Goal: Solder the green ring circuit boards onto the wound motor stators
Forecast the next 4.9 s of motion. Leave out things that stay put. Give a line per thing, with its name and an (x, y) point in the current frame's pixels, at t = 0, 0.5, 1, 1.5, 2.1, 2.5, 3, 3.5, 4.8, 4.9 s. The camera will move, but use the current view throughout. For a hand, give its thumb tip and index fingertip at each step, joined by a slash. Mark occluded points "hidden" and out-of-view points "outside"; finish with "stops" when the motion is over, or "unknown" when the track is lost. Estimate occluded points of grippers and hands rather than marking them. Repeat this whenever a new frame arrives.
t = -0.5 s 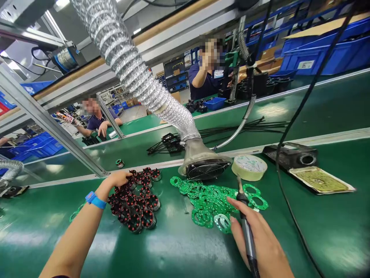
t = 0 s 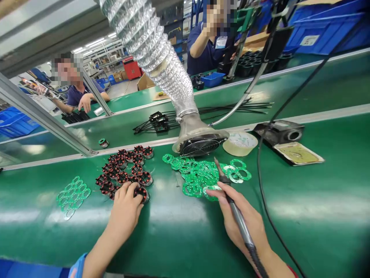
soldering iron: (236, 212) (197, 206) (219, 213) (273, 255) (264, 251) (266, 253) (260, 259) (232, 229) (198, 216) (203, 219)
copper-wound motor stator: (140, 195) (176, 209) (176, 208) (178, 208) (177, 207) (178, 207) (179, 207) (180, 212) (188, 209) (190, 210)
green ring circuit board: hidden hidden hidden hidden hidden hidden (195, 199) (202, 206) (190, 207) (192, 208)
left hand: (140, 205)/(142, 203) (167, 235)/(174, 198) (176, 217)/(184, 202) (183, 217)/(184, 199) (183, 214)/(183, 197) (182, 214)/(184, 198) (183, 214)/(185, 198) (188, 220)/(184, 204) (185, 216)/(188, 204) (184, 216)/(188, 202)
right hand: (219, 198)/(215, 184) (196, 202)/(186, 191) (211, 204)/(202, 189) (235, 231)/(229, 227) (230, 229)/(223, 223) (230, 231)/(225, 224) (226, 234)/(222, 223) (208, 213)/(211, 197) (191, 211)/(182, 193) (190, 212)/(186, 193)

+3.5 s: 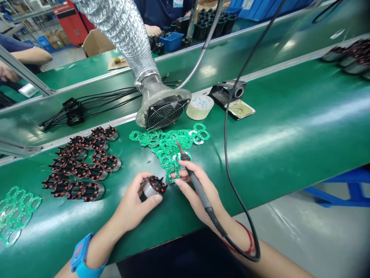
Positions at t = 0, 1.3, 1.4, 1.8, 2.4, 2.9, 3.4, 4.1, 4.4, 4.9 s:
soldering iron: (198, 187) (169, 187) (173, 187) (180, 197) (189, 191) (175, 191) (179, 185) (175, 196) (201, 195) (206, 196)
copper-wound motor stator: (153, 187) (161, 181) (162, 182) (164, 186) (165, 185) (159, 183) (162, 177) (158, 186) stops
green ring circuit board: (172, 175) (161, 179) (163, 179) (164, 183) (164, 183) (161, 182) (162, 175) (157, 184) stops
left hand: (160, 193)/(155, 178) (158, 188)/(159, 177) (157, 189)/(159, 175) (167, 189)/(166, 174) (165, 190)/(169, 174) (165, 192)/(150, 158) (157, 189)/(155, 190) (148, 180)/(148, 187) stops
right hand: (177, 180)/(178, 164) (162, 184)/(150, 169) (161, 185)/(155, 168) (173, 188)/(163, 173) (175, 185)/(173, 171) (170, 190)/(155, 173) (166, 181)/(161, 165) (165, 191)/(153, 182) (183, 192)/(174, 179) (186, 193)/(177, 181)

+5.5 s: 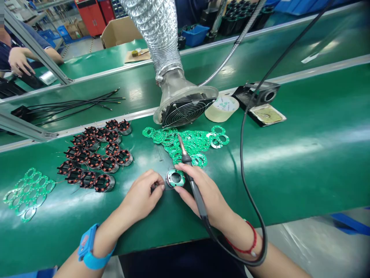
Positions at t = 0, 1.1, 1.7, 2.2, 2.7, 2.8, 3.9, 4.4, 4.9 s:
soldering iron: (195, 190) (232, 209) (223, 203) (190, 189) (184, 203) (189, 206) (229, 209) (194, 195) (188, 198)
copper-wound motor stator: (175, 179) (171, 185) (171, 185) (173, 178) (170, 185) (170, 185) stops
green ring circuit board: (176, 178) (171, 183) (171, 182) (174, 176) (170, 184) (170, 183) (171, 182) stops
left hand: (162, 184)/(163, 187) (159, 180)/(159, 184) (158, 180)/(160, 185) (162, 185)/(164, 182) (163, 180)/(163, 184) (162, 180)/(161, 184) (158, 179)/(158, 185) (168, 189)/(166, 171) (171, 192)/(174, 169)
right hand: (178, 186)/(176, 166) (208, 202)/(196, 189) (199, 193)/(195, 175) (174, 185)/(174, 166) (174, 195)/(164, 182) (176, 192)/(166, 180) (205, 201)/(195, 190) (175, 186)/(176, 168) (172, 191)/(174, 172)

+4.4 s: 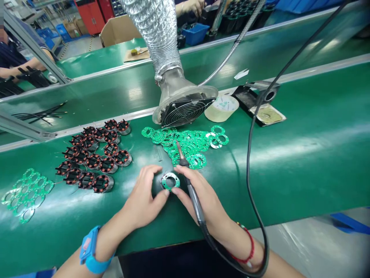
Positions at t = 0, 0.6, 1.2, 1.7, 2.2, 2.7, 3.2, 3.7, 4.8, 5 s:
soldering iron: (193, 195) (187, 199) (189, 196) (205, 193) (195, 175) (191, 180) (187, 187) (216, 208) (244, 217) (243, 217)
copper-wound motor stator: (169, 183) (170, 183) (171, 181) (143, 150) stops
green ring circuit board: (170, 181) (172, 180) (172, 179) (142, 147) stops
copper-wound motor stator: (123, 158) (123, 158) (123, 158) (123, 159) (160, 185) (160, 185) (165, 190) (158, 189) (162, 185) (162, 185)
green ring circuit board: hidden hidden hidden hidden hidden (179, 176) (174, 176) stops
left hand: (167, 190)/(165, 171) (170, 192)/(173, 169) (166, 192)/(170, 169) (136, 164)/(127, 151) (141, 181)/(149, 174) (152, 193)/(148, 161) (164, 199)/(167, 181) (156, 193)/(166, 180) (166, 191)/(165, 176) (165, 191)/(165, 177)
right hand: (174, 186)/(174, 169) (171, 191)/(173, 172) (173, 188)/(173, 170) (191, 182)/(188, 168) (188, 175)/(184, 161) (184, 181)/(177, 168) (180, 183)/(170, 171) (197, 187)/(190, 172) (210, 199)/(205, 196) (210, 199)/(204, 196)

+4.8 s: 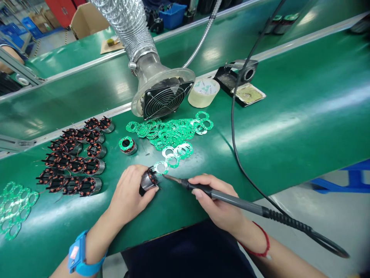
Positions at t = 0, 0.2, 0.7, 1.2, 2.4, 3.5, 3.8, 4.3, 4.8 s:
soldering iron: (227, 199) (226, 199) (208, 200) (199, 184) (176, 176) (175, 184) (177, 183) (180, 185) (165, 180)
green ring circuit board: (161, 167) (161, 167) (161, 167) (168, 169) (169, 170) (159, 174) (157, 175) (157, 173) (156, 171)
left hand: (154, 185)/(151, 171) (154, 185)/(151, 171) (154, 185)/(154, 173) (157, 194)/(146, 167) (145, 182)/(148, 182) (162, 179)/(160, 166) (158, 184)/(165, 170) (160, 179)/(158, 158) (137, 184)/(141, 185)
right hand: (195, 186)/(190, 184) (194, 186)/(190, 184) (187, 189)/(179, 174) (177, 171)/(178, 158) (158, 177)/(155, 157) (166, 177)/(156, 163) (167, 175)/(162, 161) (167, 177)/(162, 162) (156, 181)/(147, 167)

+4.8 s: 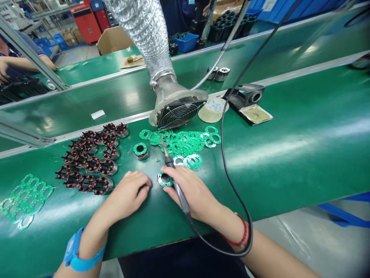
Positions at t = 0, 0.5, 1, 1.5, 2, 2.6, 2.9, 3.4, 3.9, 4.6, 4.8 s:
soldering iron: (177, 186) (178, 197) (216, 199) (211, 197) (184, 188) (174, 205) (179, 203) (211, 198) (210, 199) (181, 190) (177, 193)
left hand: (148, 188)/(152, 189) (157, 179)/(156, 185) (151, 181)/(151, 185) (150, 179)/(151, 185) (155, 183)/(156, 178) (157, 180)/(156, 185) (155, 179)/(156, 184) (152, 180)/(152, 184) (152, 180)/(152, 184) (153, 182)/(154, 187) (155, 180)/(155, 184)
right hand: (167, 187)/(160, 173) (167, 192)/(158, 179) (190, 189)/(183, 184) (188, 187)/(180, 175) (171, 183)/(164, 166) (163, 198)/(152, 185) (169, 192)/(157, 181) (191, 192)/(181, 182) (187, 192)/(180, 177) (167, 187)/(163, 168) (163, 193)/(158, 174)

